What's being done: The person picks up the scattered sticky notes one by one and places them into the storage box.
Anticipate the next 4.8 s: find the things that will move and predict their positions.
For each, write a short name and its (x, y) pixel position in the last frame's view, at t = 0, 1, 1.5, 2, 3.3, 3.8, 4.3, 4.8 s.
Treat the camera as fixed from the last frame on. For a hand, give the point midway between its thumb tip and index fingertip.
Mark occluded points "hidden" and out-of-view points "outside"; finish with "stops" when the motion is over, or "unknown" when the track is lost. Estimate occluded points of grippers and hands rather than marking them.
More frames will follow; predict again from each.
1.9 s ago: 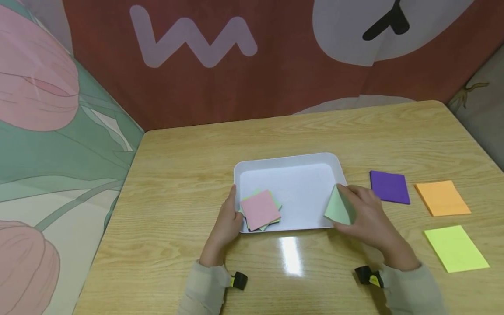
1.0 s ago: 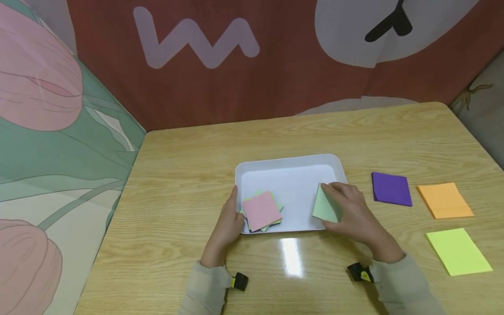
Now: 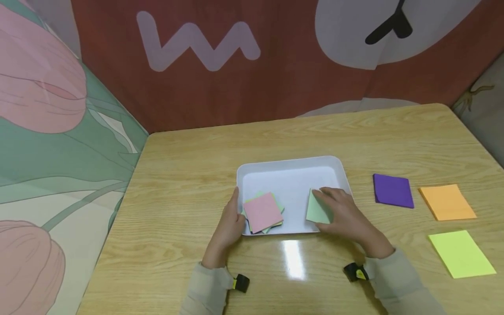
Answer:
right hand: (318, 209) (316, 214) (315, 212) (319, 202) (365, 188) (375, 189) stops

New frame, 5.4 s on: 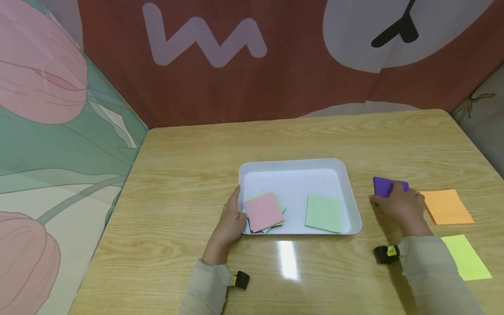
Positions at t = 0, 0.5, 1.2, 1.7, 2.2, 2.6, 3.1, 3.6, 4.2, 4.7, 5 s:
purple sticky note pad: (389, 187) (387, 190) (384, 191) (378, 191) (376, 191) (375, 187) (360, 188) (344, 193) (336, 198) (329, 203) (327, 206)
right hand: (386, 192) (390, 196) (389, 193) (386, 191) (386, 190) (384, 186) (369, 187) (352, 190) (342, 196) (335, 202) (333, 204)

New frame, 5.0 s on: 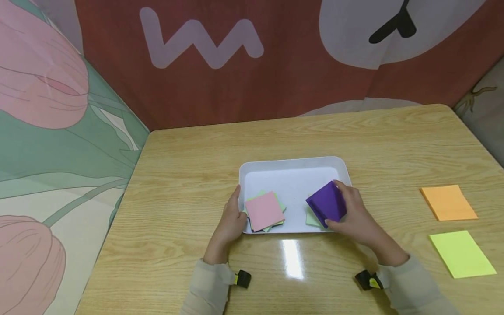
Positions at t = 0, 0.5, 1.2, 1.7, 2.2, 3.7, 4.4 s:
right hand: (332, 202) (330, 205) (327, 206) (324, 208) (324, 207) (361, 198) (389, 202)

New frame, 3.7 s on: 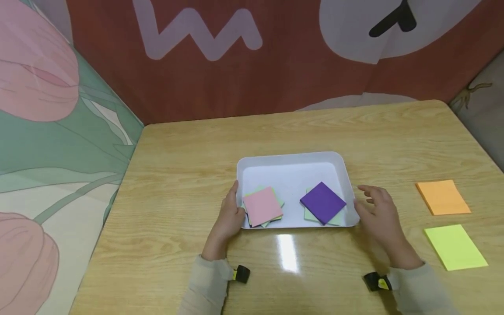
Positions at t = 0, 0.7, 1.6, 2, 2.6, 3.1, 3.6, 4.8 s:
neon yellow sticky note pad: (455, 247) (455, 247) (455, 247) (455, 247) (455, 247) (455, 247) (447, 235) (444, 233)
right hand: (360, 194) (386, 198) (412, 210) (425, 218) (432, 222) (439, 228) (451, 239) (452, 234)

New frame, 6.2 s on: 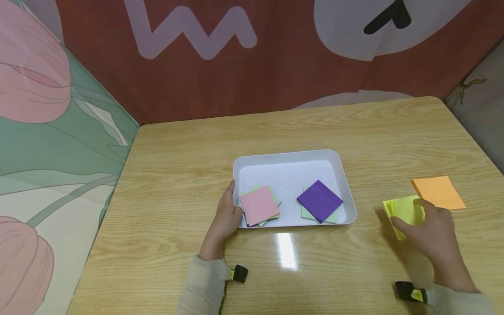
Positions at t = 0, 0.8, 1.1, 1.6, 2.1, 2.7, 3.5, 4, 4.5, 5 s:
neon yellow sticky note pad: (404, 214) (396, 208) (394, 206) (385, 203) (374, 201) (361, 200) (347, 197) (332, 193) (323, 195) (321, 196)
right hand: (409, 212) (401, 206) (398, 204) (389, 201) (380, 197) (366, 197) (351, 195) (335, 193) (326, 193) (323, 195)

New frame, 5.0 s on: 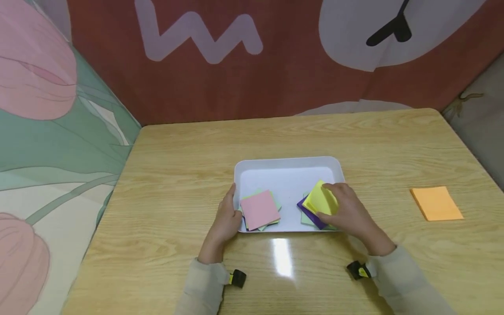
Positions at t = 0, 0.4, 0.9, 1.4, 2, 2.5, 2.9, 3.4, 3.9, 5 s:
right hand: (323, 201) (322, 204) (320, 208) (319, 208) (337, 197) (353, 194) (369, 193) (386, 194) (400, 197) (428, 204)

